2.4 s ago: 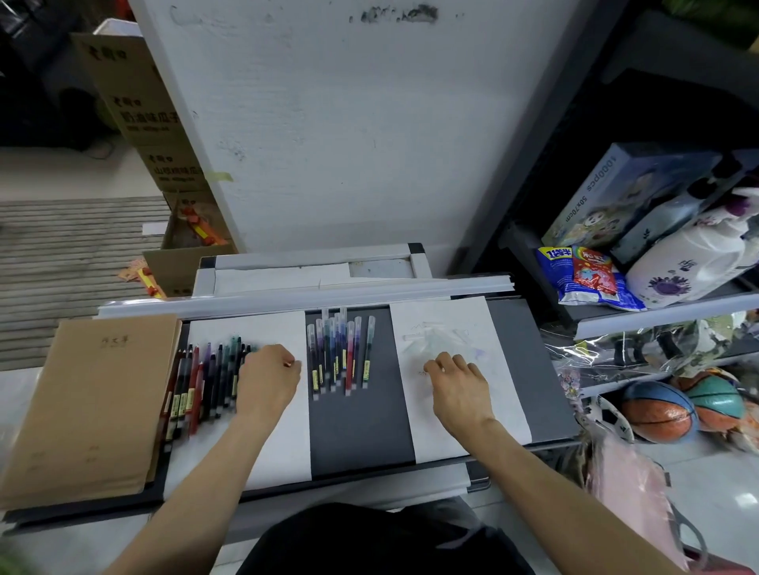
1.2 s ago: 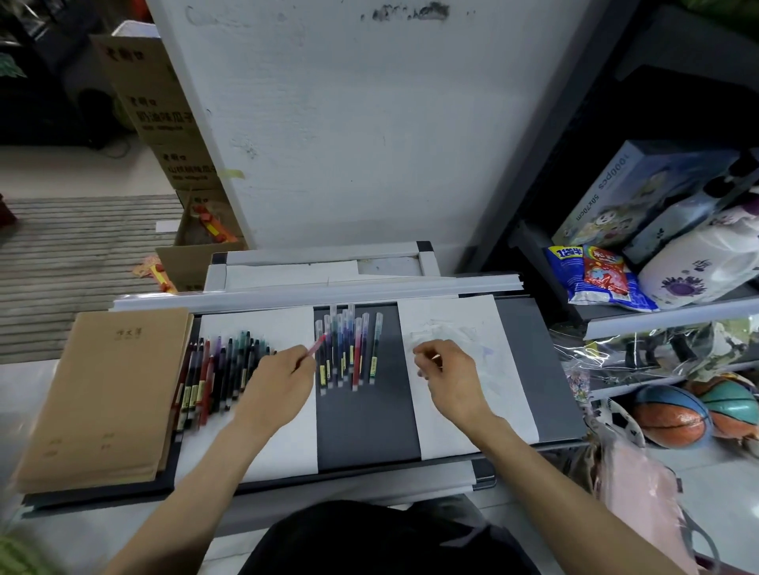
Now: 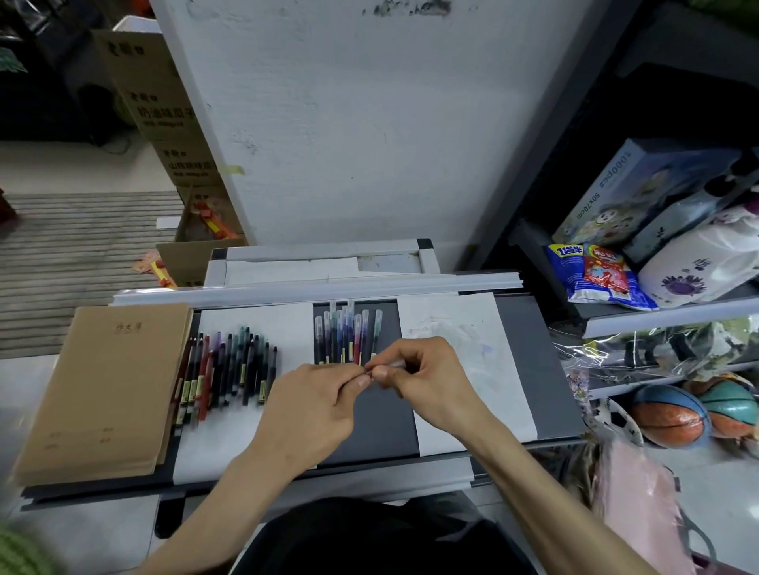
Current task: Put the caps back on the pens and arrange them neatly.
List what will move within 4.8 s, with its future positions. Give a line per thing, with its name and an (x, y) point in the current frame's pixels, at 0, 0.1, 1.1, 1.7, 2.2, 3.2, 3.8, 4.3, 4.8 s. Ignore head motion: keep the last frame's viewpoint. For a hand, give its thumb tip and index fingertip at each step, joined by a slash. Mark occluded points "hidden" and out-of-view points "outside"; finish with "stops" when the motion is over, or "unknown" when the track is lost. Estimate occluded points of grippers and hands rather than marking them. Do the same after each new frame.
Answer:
red pen: (359, 371) (364, 375) (306, 362) (320, 349) stops
dark gel pen: hidden hidden hidden hidden hidden (351, 369) (350, 373) (301, 349) (316, 355)
clear pen cap: (377, 366) (379, 377) (302, 333) (316, 322) (316, 322) (316, 322) (316, 322) (316, 322) hidden
clear pen cap: hidden hidden hidden hidden (396, 371) (376, 351) (368, 353) (302, 334) (312, 325)
left hand: (363, 369)/(368, 385) (367, 382)/(369, 389) (302, 342)/(301, 348) (287, 352)/(287, 345) (271, 370)/(268, 376) (352, 366)/(365, 388) (355, 370)/(366, 382) (300, 347)/(296, 343) (301, 349)/(296, 343)
right hand: (380, 371)/(371, 374) (384, 375)/(378, 383) (462, 421)/(451, 398) (450, 415)/(446, 402) (396, 371)/(399, 376) (382, 348)/(380, 340) (392, 367)/(385, 354) (477, 393)/(475, 376) (473, 381)/(472, 365)

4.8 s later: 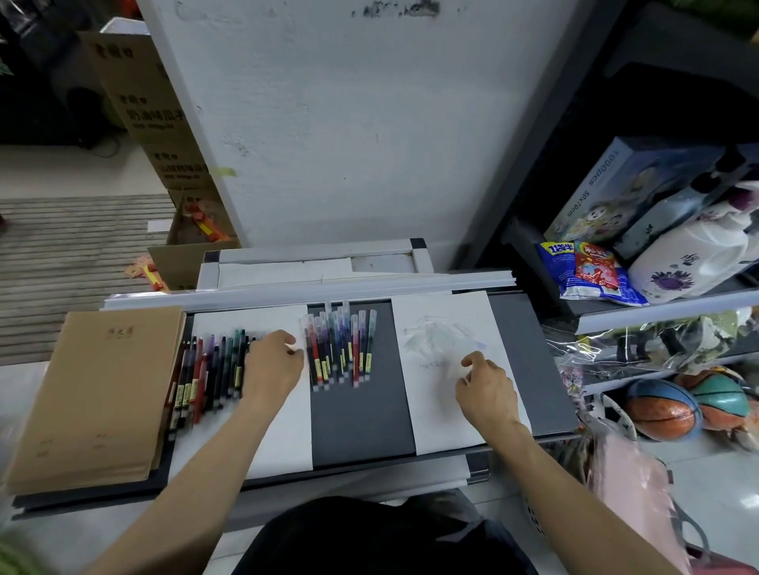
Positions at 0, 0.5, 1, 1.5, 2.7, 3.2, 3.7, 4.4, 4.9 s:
black pen: (273, 360) (274, 354) (355, 365) (351, 359) (283, 342) (303, 352) stops
teal pen: hidden hidden hidden hidden hidden hidden (257, 349) (340, 368) (366, 386)
clear pen cap: hidden (412, 372) (392, 338) (386, 338) (289, 328) (300, 329) stops
clear pen cap: hidden hidden hidden hidden hidden hidden (437, 366) (410, 357) (391, 365)
left hand: (295, 350)/(290, 344) (268, 368)/(262, 380) (359, 366)/(366, 378) (356, 359)/(363, 378) (287, 351)/(290, 348) (307, 349)/(297, 343) (259, 363)/(251, 372) (337, 381)/(337, 388) (357, 386)/(372, 403)
right hand: (467, 379)/(467, 363) (414, 370)/(412, 357) (401, 332)/(397, 330) (398, 330)/(393, 326) (468, 390)/(467, 376) (482, 378)/(480, 372) (432, 369)/(431, 360) (409, 358)/(405, 353) (400, 356)/(396, 353)

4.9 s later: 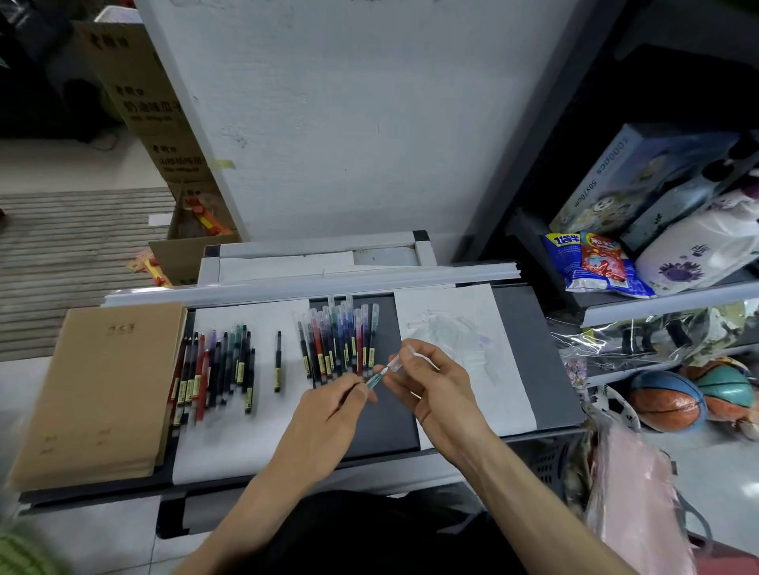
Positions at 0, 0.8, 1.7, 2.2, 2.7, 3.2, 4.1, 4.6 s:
teal pen: (369, 383) (365, 382) (378, 367) (383, 362) (388, 357) (390, 339) stops
black pen: (277, 362) (277, 362) (277, 362) (277, 362) (277, 362) (277, 362) (360, 375) (370, 375)
clear pen cap: (395, 362) (389, 364) (396, 364) (393, 346) (391, 329) (388, 314) stops
clear pen cap: hidden hidden hidden hidden hidden (418, 384) (396, 353) (387, 362)
left hand: (360, 383)/(376, 399) (367, 380)/(377, 403) (382, 370)/(382, 386) (375, 341)/(372, 341) (380, 331)/(379, 330) (283, 356)/(268, 346) (353, 375)/(365, 396) (365, 368)/(374, 396)
right hand: (404, 352)/(399, 348) (391, 360)/(392, 351) (417, 363)/(417, 362) (485, 387)/(488, 366) (482, 376)/(479, 364) (418, 377)/(416, 374) (403, 348)/(401, 346) (396, 351)/(395, 343)

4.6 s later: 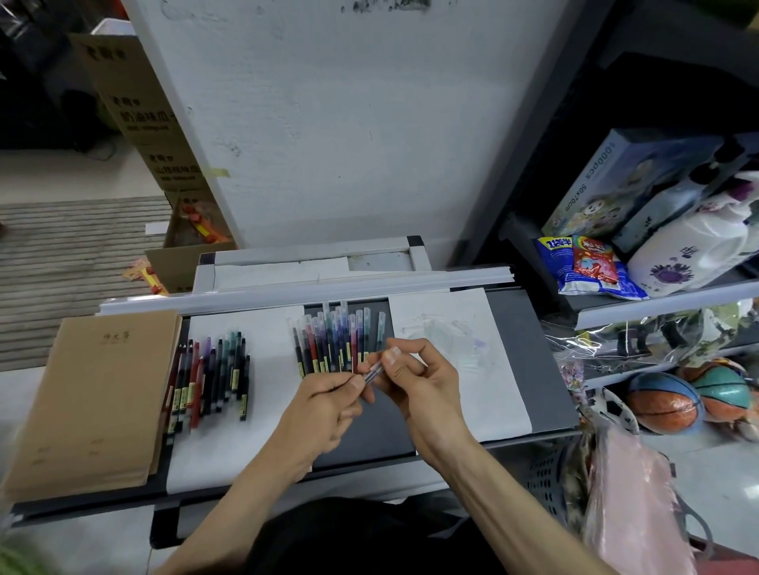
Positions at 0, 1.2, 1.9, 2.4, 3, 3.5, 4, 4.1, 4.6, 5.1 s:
black pen: (362, 379) (316, 434) (316, 424) stops
black pen: hidden hidden hidden hidden hidden (326, 335) (363, 390) (360, 395) hidden (335, 445)
clear pen cap: (379, 366) (312, 392) (309, 390) (308, 390) (308, 390) hidden hidden hidden hidden hidden
clear pen cap: hidden hidden hidden hidden (460, 357) (406, 347) (378, 366) (376, 369) (372, 355) (334, 391)
left hand: (357, 373)/(367, 401) (323, 423)/(303, 436) (314, 408)/(301, 420) (252, 376)/(246, 370) (248, 381)/(243, 388) (323, 360)/(330, 368) (354, 385)/(365, 415) (353, 386)/(362, 416) (366, 389)/(372, 401) (339, 412)/(327, 426)
right hand: (388, 355)/(387, 348) (441, 389)/(441, 369) (460, 373)/(455, 361) (485, 383)/(469, 359) (460, 363)/(457, 361) (405, 354)/(402, 341) (375, 374)/(373, 359) (372, 379)/(373, 364) (367, 364)/(364, 347) (377, 392)/(378, 383)

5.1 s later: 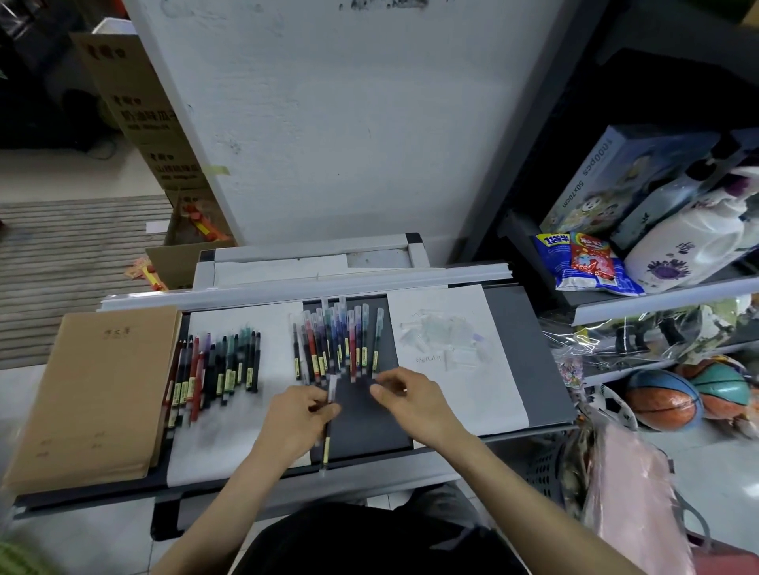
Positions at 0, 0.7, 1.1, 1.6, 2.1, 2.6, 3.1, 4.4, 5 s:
black pen: hidden hidden hidden (255, 352) (253, 337) (313, 366) (333, 375) (339, 421) (334, 435)
clear pen cap: hidden hidden hidden (379, 376) (371, 372) (379, 353) (371, 345) (340, 385) (336, 383)
left hand: (337, 406)/(325, 419) (336, 399)/(317, 387) (334, 415)/(310, 417) (298, 375)/(285, 377) (251, 367)/(249, 373) (312, 374)/(321, 384) (328, 380)/(341, 399) (344, 407)/(329, 417) (305, 369)/(299, 385)
right hand: (375, 386)/(375, 378) (478, 376)/(461, 353) (459, 375)/(443, 360) (380, 384)/(373, 368) (370, 373)/(367, 366) (377, 355)/(377, 333) (373, 346)/(368, 328) (446, 358)/(449, 350) (411, 370)/(407, 358)

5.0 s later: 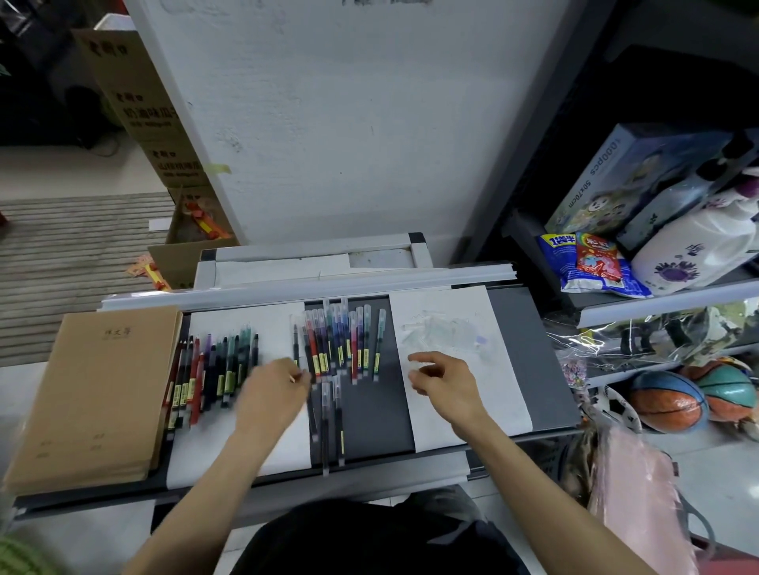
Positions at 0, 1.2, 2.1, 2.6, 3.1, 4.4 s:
black pen: (255, 352) (348, 382) (358, 416) (345, 426) (338, 424) (333, 431)
teal pen: (243, 356) (243, 356) (243, 356) (243, 356) (243, 356) (314, 352)
clear pen cap: (415, 365) (381, 356) (380, 364) (346, 385) (340, 380) (339, 381)
left hand: (306, 371)/(299, 387) (338, 386)/(351, 407) (373, 392)/(384, 414) (352, 403)/(332, 417) (355, 403)/(325, 409) (309, 369)/(315, 382)
right hand: (413, 373)/(409, 361) (385, 349)/(380, 338) (381, 363)/(374, 348) (448, 365)/(446, 343) (470, 357)/(459, 339) (423, 347)/(423, 340)

